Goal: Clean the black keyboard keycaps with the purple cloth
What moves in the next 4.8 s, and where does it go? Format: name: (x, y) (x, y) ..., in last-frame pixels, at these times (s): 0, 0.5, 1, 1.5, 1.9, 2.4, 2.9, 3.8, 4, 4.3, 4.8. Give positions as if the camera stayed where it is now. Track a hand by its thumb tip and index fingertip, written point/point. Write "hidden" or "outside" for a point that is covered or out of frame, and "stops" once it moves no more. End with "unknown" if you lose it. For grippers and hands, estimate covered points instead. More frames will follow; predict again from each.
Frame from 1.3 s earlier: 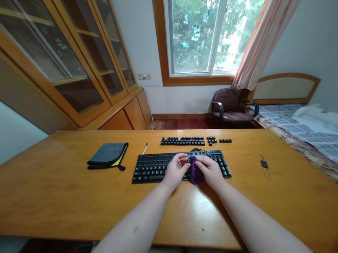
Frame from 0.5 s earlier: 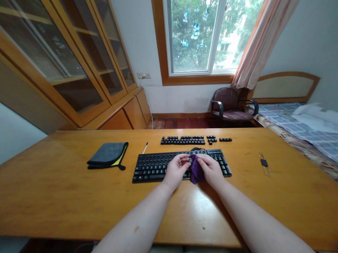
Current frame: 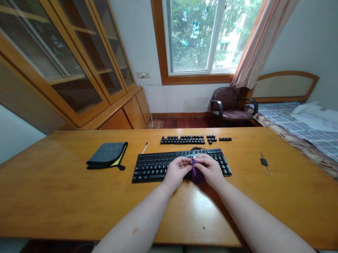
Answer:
purple cloth: (196, 174) (197, 171) (198, 169) (194, 174) (196, 176) (203, 169) (203, 171) (215, 169) (214, 170) hidden hidden
black keycap: (191, 162) (191, 161) (190, 162) (189, 165) (190, 165) (188, 160) (188, 159) (204, 157) (202, 159) stops
left hand: (194, 166)/(191, 161) (192, 165)/(191, 158) (192, 167)/(189, 161) (191, 167)/(192, 162) (193, 168)/(192, 161) (189, 163)/(188, 157) (187, 161)/(189, 155) (189, 165)/(190, 156) stops
right hand: (195, 164)/(193, 163) (199, 160)/(197, 161) (201, 158)/(197, 157) (192, 166)/(191, 163) (193, 164)/(195, 164) (203, 157)/(206, 158) (197, 164)/(196, 158) (207, 155)/(204, 153) (204, 160)/(202, 158) stops

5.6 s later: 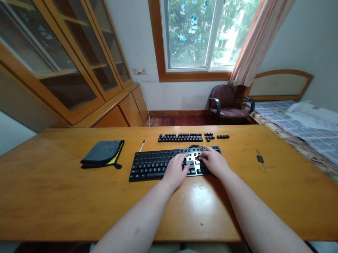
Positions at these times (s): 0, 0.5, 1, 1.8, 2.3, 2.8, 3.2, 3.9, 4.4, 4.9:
purple cloth: hidden (222, 161) hidden hidden (226, 152) (199, 165) (199, 166) (194, 166) (193, 162) (190, 164)
black keycap: (208, 141) (208, 141) (208, 141) (211, 141) (218, 135) (190, 158) (189, 159) (187, 156) stops
left hand: (188, 165)/(189, 156) (188, 164)/(189, 156) (188, 165)/(189, 156) (187, 164)/(188, 156) (193, 174)/(183, 151) (190, 159)/(193, 154) (192, 161)/(189, 158) (190, 159)/(188, 153) stops
right hand: (200, 157)/(199, 158) (224, 141)/(222, 142) (213, 142)/(210, 138) (213, 143)/(211, 141) (220, 136)/(220, 133) (193, 160)/(191, 155) (194, 164)/(190, 158) (199, 154)/(195, 147) (197, 154)/(199, 151) (193, 160)/(190, 154)

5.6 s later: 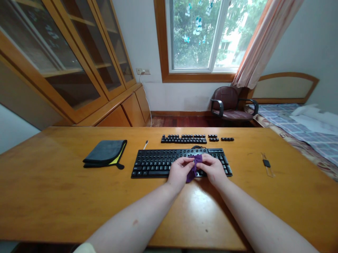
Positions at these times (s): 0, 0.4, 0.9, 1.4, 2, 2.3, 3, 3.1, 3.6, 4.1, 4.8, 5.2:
purple cloth: (194, 167) (195, 170) (196, 167) (195, 166) (194, 168) (195, 170) (197, 165) (196, 167) (197, 169) (197, 169) (203, 168) (203, 168)
left hand: (195, 162)/(194, 160) (197, 165)/(194, 159) (194, 161)/(194, 155) (195, 161)/(193, 155) (195, 163)/(195, 159) (196, 164)/(195, 158) (194, 165)/(192, 160) (194, 166)/(193, 161) (191, 168)/(195, 166) (193, 168)/(195, 164) (191, 161)/(194, 156) (193, 161)/(195, 156)
right hand: (197, 164)/(196, 163) (199, 160)/(198, 161) (199, 160)/(197, 158) (197, 161)/(194, 158) (197, 164)/(195, 162) (198, 162)/(197, 161) (200, 160)/(195, 157) (196, 164)/(193, 158) (195, 163)/(197, 165) (198, 161)/(198, 164) (198, 163)/(196, 156) (196, 164)/(195, 160)

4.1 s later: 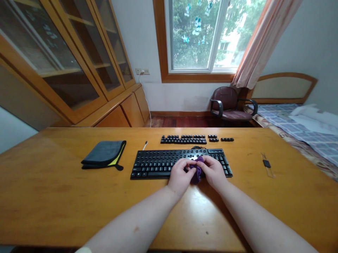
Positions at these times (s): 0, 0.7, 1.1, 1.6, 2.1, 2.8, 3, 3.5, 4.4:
purple cloth: (197, 170) (203, 169) (203, 169) (204, 167) (212, 157) (207, 161) (207, 161) (206, 162) hidden
black keyboard: (181, 163) (181, 163) (181, 163) (181, 163) (181, 163) (181, 163) (181, 163) (181, 163) (189, 163)
black keycap: (191, 166) (192, 162) (194, 162) (194, 162) (204, 158) (200, 159) (200, 159) (200, 159) hidden
left hand: (193, 169)/(195, 165) (191, 162)/(193, 156) (192, 162)/(195, 157) (192, 162)/(195, 156) (199, 175)/(199, 162) stops
right hand: (197, 162)/(198, 164) (198, 164)/(196, 156) (196, 165)/(195, 160) (197, 166)/(194, 163) (206, 158)/(204, 156) (203, 160)/(199, 160) (203, 160)/(199, 160) (202, 160)/(200, 161) (207, 158)/(208, 158)

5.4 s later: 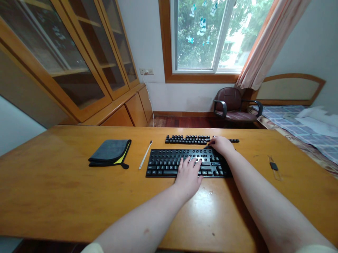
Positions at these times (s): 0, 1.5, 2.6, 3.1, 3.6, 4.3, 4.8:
purple cloth: hidden (210, 170) (201, 170) (205, 167) (198, 175) (201, 174) (203, 169)
black keycap: (209, 143) (198, 163) (197, 162) (196, 162) (199, 163) (200, 165) (198, 161)
left hand: (202, 177)/(202, 161) (199, 166)/(200, 161) (199, 164)/(195, 158) (198, 165)/(196, 159) (199, 166)/(198, 161) (203, 171)/(201, 159) (198, 165)/(199, 156)
right hand: (211, 145)/(209, 144) (209, 161)/(209, 156) (202, 167)/(201, 155) (211, 159)/(208, 158) (203, 168)/(199, 158) (204, 165)/(203, 165) (208, 161)/(203, 159)

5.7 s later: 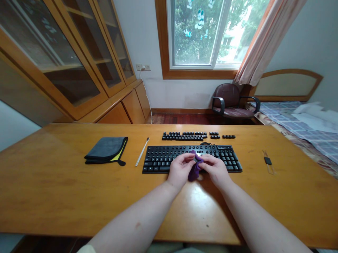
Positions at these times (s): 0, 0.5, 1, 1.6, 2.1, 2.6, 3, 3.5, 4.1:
purple cloth: (194, 169) (198, 168) (201, 161) (196, 170) (197, 173) (210, 164) (209, 166) (221, 158) (212, 156)
black keycap: (195, 159) (196, 160) (192, 157) (193, 165) (194, 163) (193, 156) (195, 160) (208, 151) (204, 155)
left hand: (195, 162)/(195, 156) (198, 165)/(196, 154) (193, 160)/(189, 149) (193, 167)/(200, 155) (200, 166)/(198, 154) (193, 161)/(192, 146) (194, 163)/(193, 146) (192, 162)/(197, 153) (195, 167)/(195, 155)
right hand: (199, 164)/(198, 161) (201, 161)/(200, 162) (208, 156)/(205, 153) (196, 164)/(197, 158) (201, 158)/(201, 161) (205, 160)/(203, 155) (199, 163)/(197, 155) (211, 154)/(207, 148) (206, 155)/(202, 154)

